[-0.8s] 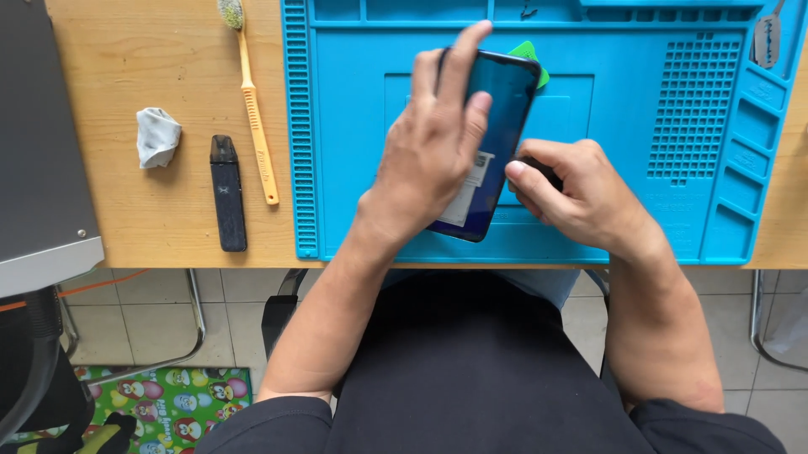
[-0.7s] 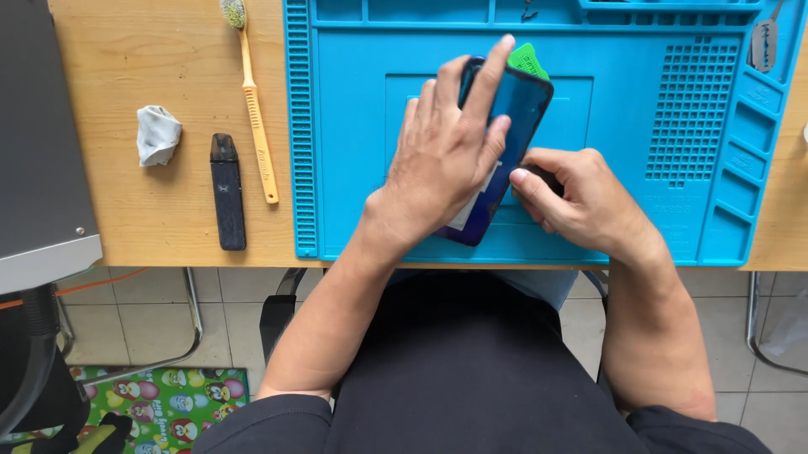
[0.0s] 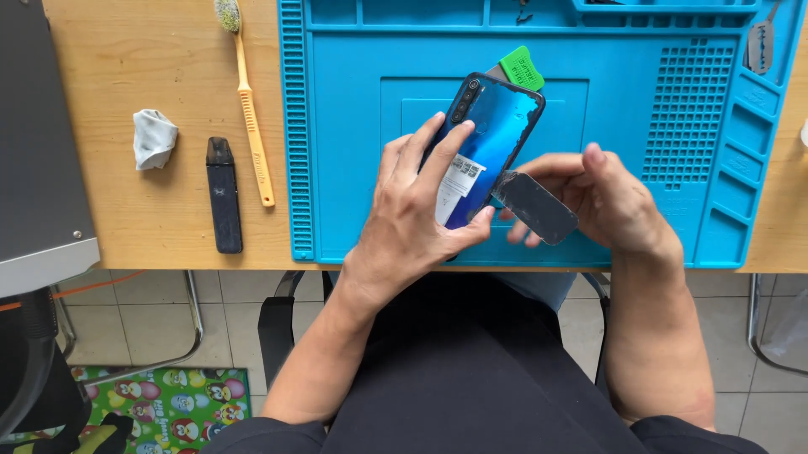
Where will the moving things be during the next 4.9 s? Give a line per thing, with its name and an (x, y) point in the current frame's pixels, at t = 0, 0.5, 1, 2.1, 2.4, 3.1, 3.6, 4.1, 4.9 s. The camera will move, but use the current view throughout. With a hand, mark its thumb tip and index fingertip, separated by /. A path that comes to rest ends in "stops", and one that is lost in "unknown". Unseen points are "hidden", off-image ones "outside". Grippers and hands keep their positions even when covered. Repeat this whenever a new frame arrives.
blue smartphone: (482, 154) (526, 153) (524, 147) (536, 155) (539, 155) (537, 157) (538, 156) (548, 156) (547, 152)
thin dark pry card: (538, 208) (549, 226) (526, 243) (558, 232) (560, 237) (553, 236) (550, 235) (555, 239) (560, 234)
left hand: (492, 212)/(468, 127) (511, 226)/(515, 143) (477, 226)/(510, 162) (498, 260)/(499, 167) (497, 269)/(487, 164) (492, 259)/(495, 179) (481, 262)/(508, 170) (485, 247)/(515, 167) (494, 257)/(487, 120)
right hand: (588, 157)/(498, 196) (523, 206)/(558, 85) (494, 238)/(528, 97) (518, 220)/(541, 108) (519, 224)/(543, 113) (518, 225)/(547, 108) (515, 223)/(545, 107) (526, 222)/(542, 114) (527, 221)/(550, 108)

